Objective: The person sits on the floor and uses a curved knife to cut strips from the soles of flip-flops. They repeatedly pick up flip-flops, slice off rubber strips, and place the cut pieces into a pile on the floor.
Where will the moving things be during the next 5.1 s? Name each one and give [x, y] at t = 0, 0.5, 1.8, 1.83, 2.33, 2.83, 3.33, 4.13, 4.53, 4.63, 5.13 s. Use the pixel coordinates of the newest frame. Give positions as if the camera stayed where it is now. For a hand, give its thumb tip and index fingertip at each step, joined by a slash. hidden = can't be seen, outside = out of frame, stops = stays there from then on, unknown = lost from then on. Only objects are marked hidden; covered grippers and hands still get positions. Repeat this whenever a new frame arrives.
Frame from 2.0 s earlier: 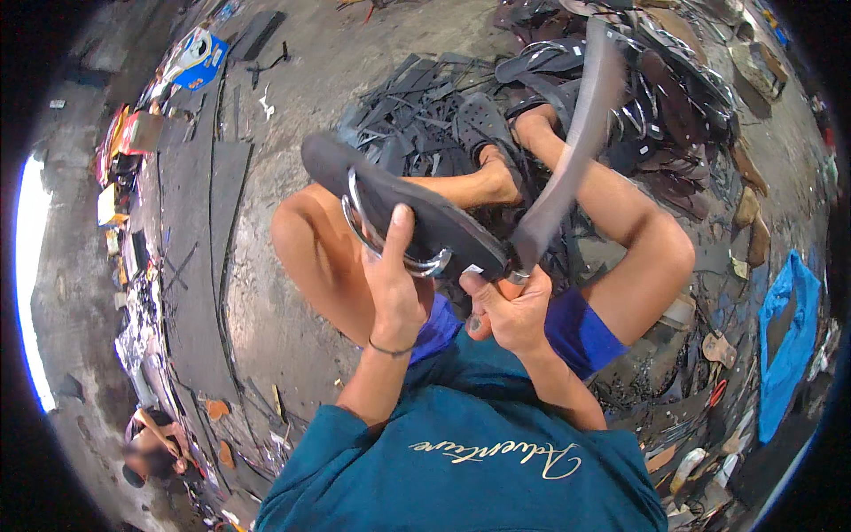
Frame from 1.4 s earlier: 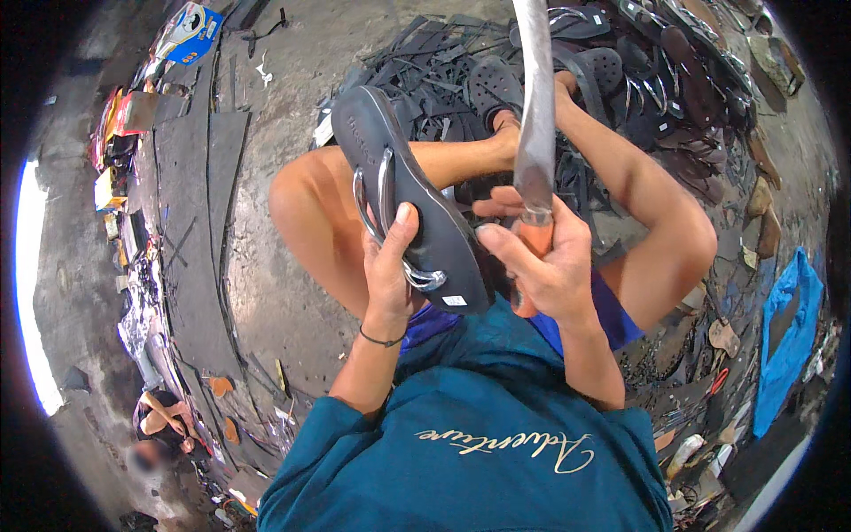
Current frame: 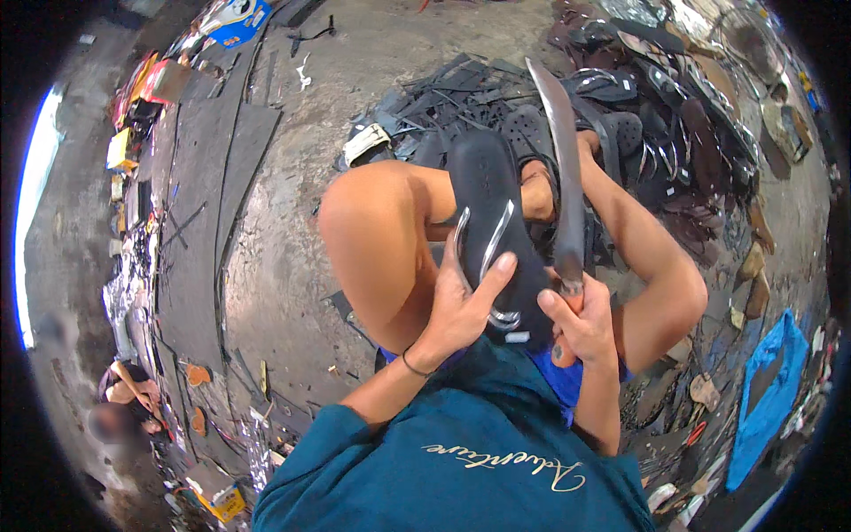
curved knife with orange handle: [570, 219] [770, 174] [656, 347] [649, 338] [624, 384] [629, 363] [675, 346] [631, 351] [672, 352] [650, 357] [668, 350]
left hand: [518, 259]/[490, 217] [581, 422]/[609, 356] [500, 212]/[514, 176] [498, 213]/[513, 178] [514, 223]/[523, 193] [509, 231]/[512, 202] [503, 231]/[507, 203] [504, 236]/[513, 209] stops
right hand: [544, 286]/[549, 270] [781, 163]/[763, 145] [660, 352]/[652, 349] [651, 346]/[641, 344] [621, 385]/[610, 386] [622, 374]/[612, 375] [656, 359]/[671, 356] [607, 370]/[624, 364] [648, 362]/[663, 359] [626, 367]/[643, 364] [644, 362]/[660, 360]

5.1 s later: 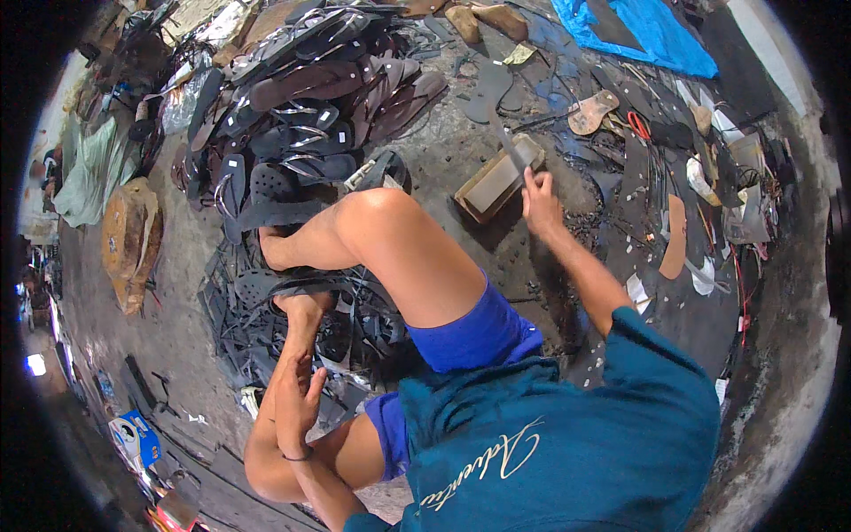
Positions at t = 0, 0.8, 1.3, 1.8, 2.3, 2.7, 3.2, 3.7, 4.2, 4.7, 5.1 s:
curved knife with orange handle: [520, 162] [492, 249] [483, 201] [524, 202] [571, 187] [525, 181] [520, 157] [519, 155] [496, 215] [504, 220] [488, 200]
right hand: [524, 197]/[528, 175] [508, 273]/[504, 251] [487, 210]/[488, 220] [527, 209]/[526, 218] [567, 207]/[569, 205] [527, 212]/[529, 191] [529, 192]/[531, 169] [522, 187]/[526, 165] [503, 238]/[498, 224] [520, 237]/[519, 244] [501, 213]/[499, 218]

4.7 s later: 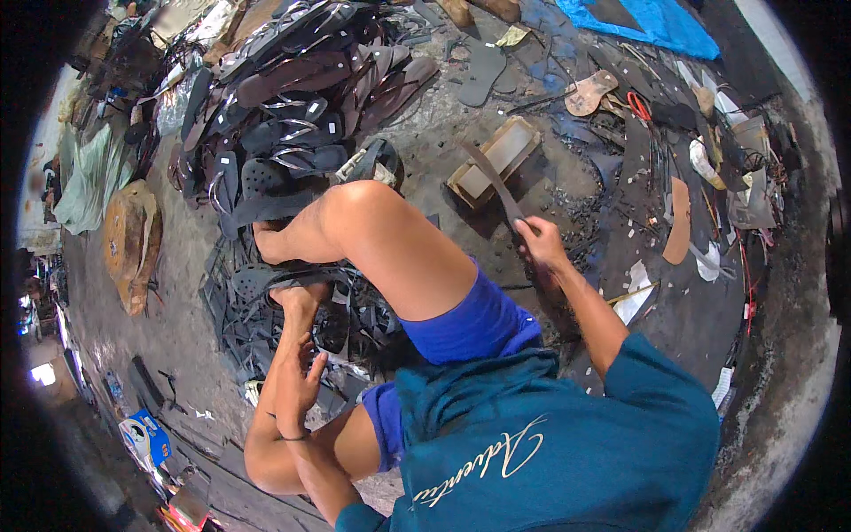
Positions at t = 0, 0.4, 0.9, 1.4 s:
curved knife with orange handle: [511, 206] [494, 185] [566, 179] [515, 166]
left hand: [327, 351]/[311, 330] [328, 352]/[311, 332] [325, 358]/[306, 340] [279, 408]/[253, 384]
right hand: [526, 224]/[526, 232] [507, 199]/[506, 204] [565, 192]/[568, 179] [532, 205]/[536, 176]

